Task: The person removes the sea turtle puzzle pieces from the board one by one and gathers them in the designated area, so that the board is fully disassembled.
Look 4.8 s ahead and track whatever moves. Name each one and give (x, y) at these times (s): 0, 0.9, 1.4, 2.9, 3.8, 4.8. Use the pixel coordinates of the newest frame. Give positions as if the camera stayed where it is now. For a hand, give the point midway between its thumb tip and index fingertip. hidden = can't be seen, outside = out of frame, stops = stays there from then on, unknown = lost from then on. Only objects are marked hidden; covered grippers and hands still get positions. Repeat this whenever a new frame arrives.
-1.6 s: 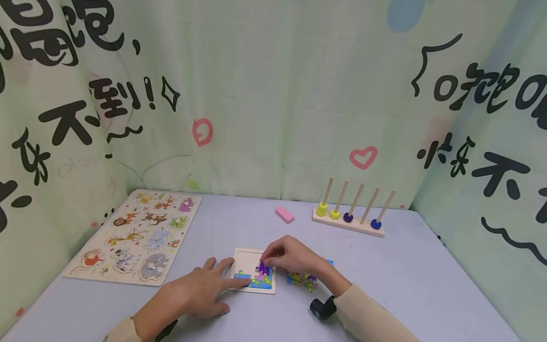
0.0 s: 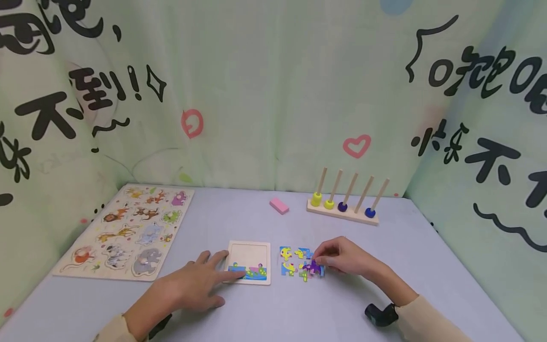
purple and blue puzzle piece: (314, 269) (326, 272) (326, 274) hidden (326, 274) (326, 274)
left hand: (243, 285) (243, 285) (243, 285) (239, 261) (240, 263) unknown
right hand: (319, 258) (329, 264) (329, 265) (267, 262) (246, 262) (245, 262)

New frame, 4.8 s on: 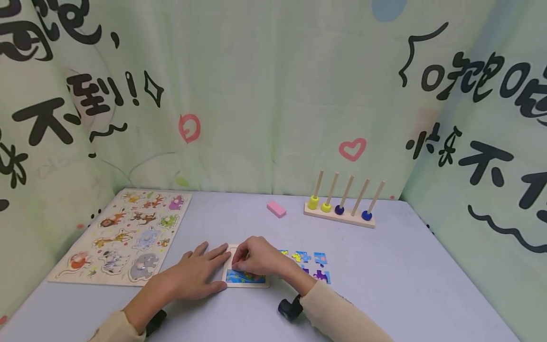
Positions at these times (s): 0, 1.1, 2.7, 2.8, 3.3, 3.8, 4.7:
blue corner puzzle piece: (234, 276) (234, 277) (265, 282) (272, 286) (284, 292) stops
right hand: (242, 266) (242, 266) (275, 271) (280, 273) (292, 279) (293, 279) (274, 271)

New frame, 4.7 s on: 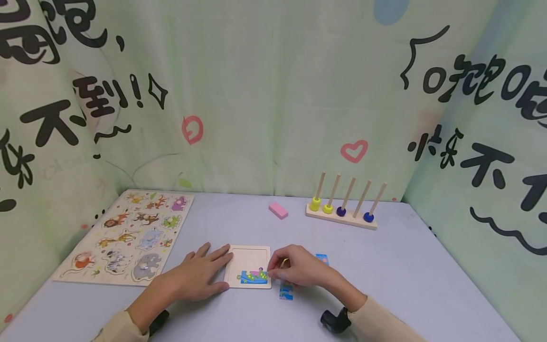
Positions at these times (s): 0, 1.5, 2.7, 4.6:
right hand: (276, 272) (254, 270) stops

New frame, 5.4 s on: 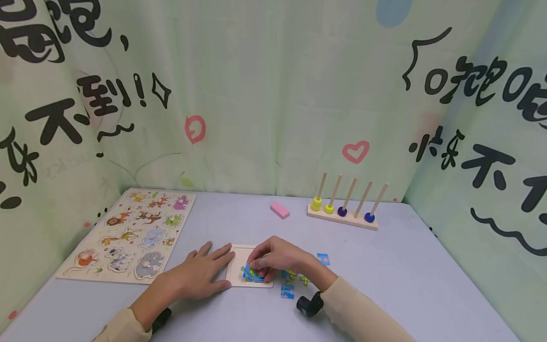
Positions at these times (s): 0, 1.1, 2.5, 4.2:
blue and green edge puzzle piece: (251, 274) (261, 275) (307, 292) (308, 295)
right hand: (258, 264) (268, 265) (310, 282) (277, 269)

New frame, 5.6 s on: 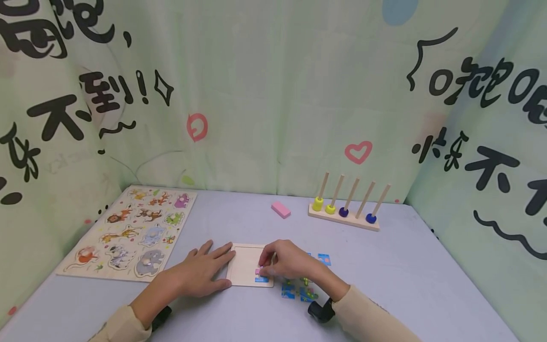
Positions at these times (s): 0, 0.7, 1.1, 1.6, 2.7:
blue, green and pink corner puzzle piece: (262, 276) (263, 275) (272, 276) (307, 286) (329, 298)
right hand: (268, 269) (272, 263) (281, 262) (313, 272) (333, 284)

